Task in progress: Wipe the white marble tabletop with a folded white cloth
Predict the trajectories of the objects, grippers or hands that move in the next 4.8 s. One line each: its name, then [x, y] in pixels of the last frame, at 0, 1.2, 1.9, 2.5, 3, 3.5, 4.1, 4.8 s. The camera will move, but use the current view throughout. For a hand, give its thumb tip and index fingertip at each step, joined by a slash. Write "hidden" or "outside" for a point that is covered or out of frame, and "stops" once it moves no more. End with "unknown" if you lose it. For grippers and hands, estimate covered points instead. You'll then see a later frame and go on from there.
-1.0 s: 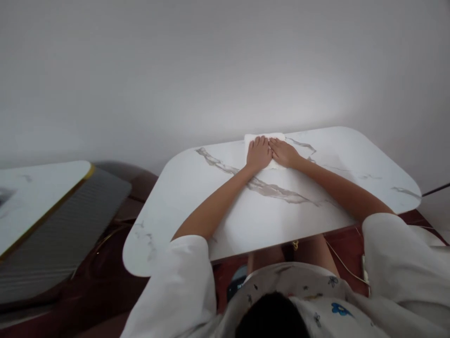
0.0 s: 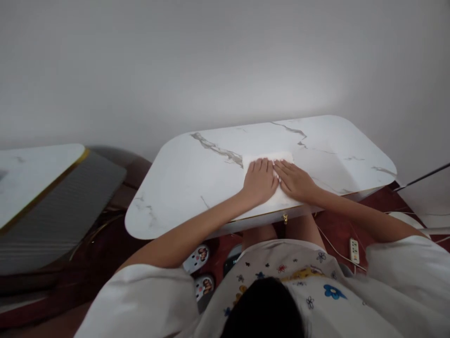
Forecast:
folded white cloth: [271, 181] [283, 124] [304, 176] [313, 144] [305, 123] [331, 150] [353, 153] [323, 120]
left hand: [276, 175]/[272, 161] [287, 125]/[285, 118] [309, 175]/[304, 158] [319, 139]/[315, 130] [311, 122]/[308, 115] [340, 149]/[334, 136] [363, 152]/[357, 139] [330, 119]/[325, 113]
right hand: [280, 179]/[271, 164] [289, 126]/[284, 119] [314, 175]/[302, 161] [323, 142]/[315, 134] [313, 123]/[307, 117] [342, 151]/[334, 140] [364, 154]/[355, 142] [331, 120]/[325, 114]

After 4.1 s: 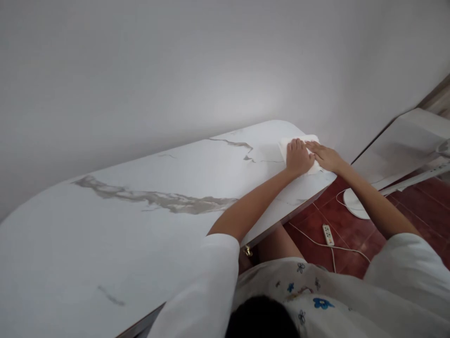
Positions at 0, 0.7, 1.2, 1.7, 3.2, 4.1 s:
folded white cloth: [302, 155] [269, 125] [309, 142] [288, 191] [89, 182] [125, 277]
left hand: [310, 153]/[302, 141] [275, 123]/[269, 118] [315, 141]/[308, 131] [293, 192]/[286, 172] [89, 179]/[96, 164] [118, 276]/[109, 248]
right hand: [311, 154]/[302, 144] [277, 124]/[270, 118] [316, 143]/[308, 133] [295, 193]/[284, 174] [87, 185]/[90, 167] [134, 274]/[114, 253]

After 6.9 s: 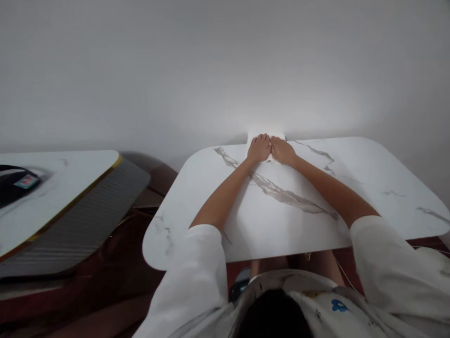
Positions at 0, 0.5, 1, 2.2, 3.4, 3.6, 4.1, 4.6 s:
folded white cloth: [267, 146] [271, 191] [296, 206] [291, 171] [298, 144] [307, 143] [317, 184] [349, 196]
left hand: [269, 145]/[270, 138] [275, 191]/[275, 174] [300, 205]/[297, 185] [296, 170]/[297, 161] [304, 144]/[302, 138] [312, 144]/[310, 137] [327, 185]/[322, 169] [360, 197]/[352, 178]
right hand: [271, 148]/[269, 139] [279, 195]/[276, 178] [307, 207]/[296, 190] [298, 173]/[295, 161] [305, 145]/[301, 137] [313, 146]/[309, 138] [329, 187]/[320, 171] [363, 198]/[355, 178]

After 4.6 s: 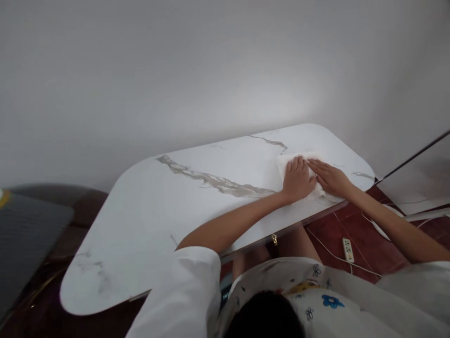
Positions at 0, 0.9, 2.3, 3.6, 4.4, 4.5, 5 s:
folded white cloth: [303, 177] [287, 137] [283, 138] [345, 160] [285, 131] [273, 133] [172, 155]
left hand: [311, 175]/[304, 160] [292, 138]/[289, 129] [292, 138]/[288, 131] [355, 160]/[346, 149] [290, 132]/[288, 127] [276, 134]/[276, 129] [173, 153]/[179, 149]
right hand: [314, 176]/[304, 160] [293, 139]/[288, 131] [291, 139]/[286, 132] [355, 161]/[344, 151] [292, 132]/[288, 126] [279, 134]/[275, 127] [175, 156]/[176, 149]

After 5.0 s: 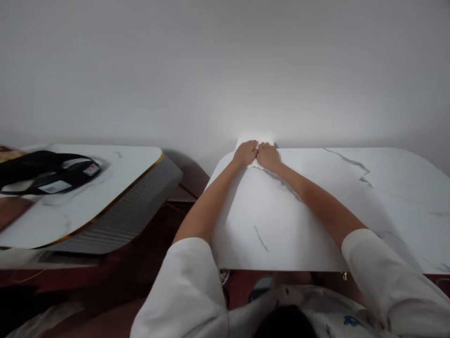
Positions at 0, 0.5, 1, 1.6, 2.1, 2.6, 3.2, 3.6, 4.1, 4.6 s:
folded white cloth: [255, 151] [217, 186] [232, 237] [238, 166] [263, 155] [258, 192] [287, 207] [268, 163] [288, 161] [288, 226]
left hand: [257, 149]/[260, 147] [218, 186]/[225, 171] [236, 234]/[237, 209] [234, 163]/[240, 154] [262, 152]/[266, 145] [257, 191]/[258, 175] [285, 202]/[286, 187] [268, 161]/[270, 151] [287, 161]/[289, 150] [290, 223]/[288, 200]
right hand: [258, 152]/[259, 147] [218, 190]/[222, 175] [240, 241]/[236, 216] [244, 167]/[241, 156] [266, 157]/[266, 146] [260, 199]/[260, 180] [294, 209]/[284, 190] [273, 162]/[269, 150] [291, 162]/[290, 150] [296, 223]/[289, 201]

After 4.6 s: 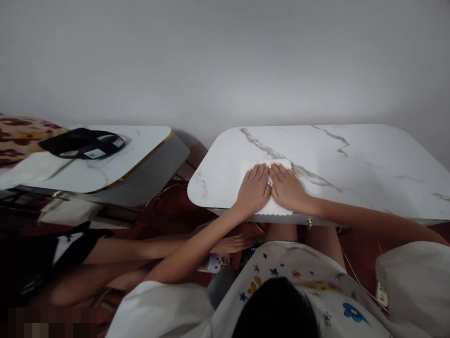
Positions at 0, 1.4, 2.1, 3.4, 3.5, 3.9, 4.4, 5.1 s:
folded white cloth: [267, 187] [291, 134] [307, 186] [313, 141] [312, 150] [323, 194] [332, 156] [331, 133]
left hand: [268, 183]/[269, 167] [292, 133]/[294, 124] [309, 183]/[308, 167] [315, 141]/[316, 130] [314, 148]/[315, 137] [324, 190]/[325, 170] [334, 149]/[336, 143] [334, 131]/[336, 124]
right hand: [272, 184]/[269, 168] [295, 133]/[295, 124] [314, 184]/[308, 167] [316, 141]/[314, 131] [316, 149]/[314, 138] [332, 189]/[324, 170] [340, 154]/[333, 143] [338, 132]/[336, 125]

